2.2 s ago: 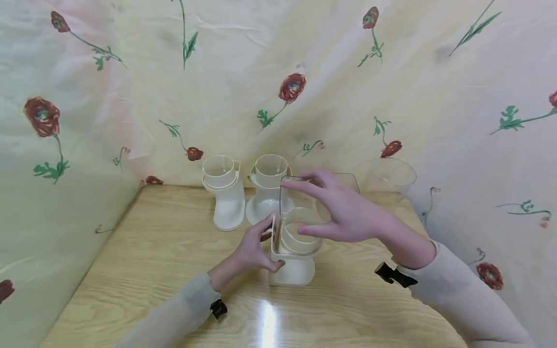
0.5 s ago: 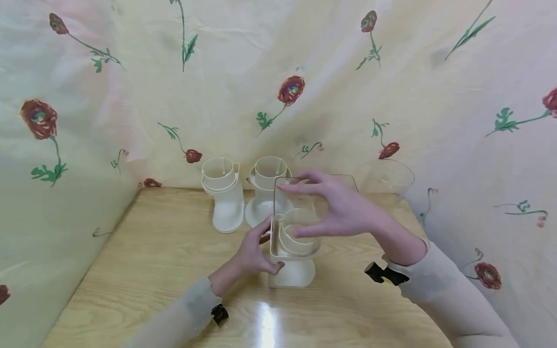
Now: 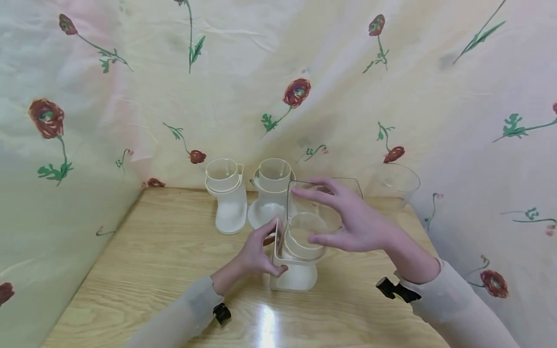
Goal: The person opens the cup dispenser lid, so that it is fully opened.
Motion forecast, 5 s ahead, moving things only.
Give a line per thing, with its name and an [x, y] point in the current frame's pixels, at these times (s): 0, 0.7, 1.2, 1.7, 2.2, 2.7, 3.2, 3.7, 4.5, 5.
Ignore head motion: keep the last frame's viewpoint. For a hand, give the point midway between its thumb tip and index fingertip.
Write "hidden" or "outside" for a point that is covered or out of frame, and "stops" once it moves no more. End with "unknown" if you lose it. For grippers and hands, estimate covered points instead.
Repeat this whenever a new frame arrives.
left hand: [296, 249] [297, 248] [296, 247] [297, 246] [296, 248] [297, 246] [297, 246] [296, 246] [291, 249] [288, 239]
right hand: [310, 216] [299, 214] [307, 214] [303, 214] [309, 214] [310, 215] [307, 214] [318, 218] [324, 214] [315, 212]

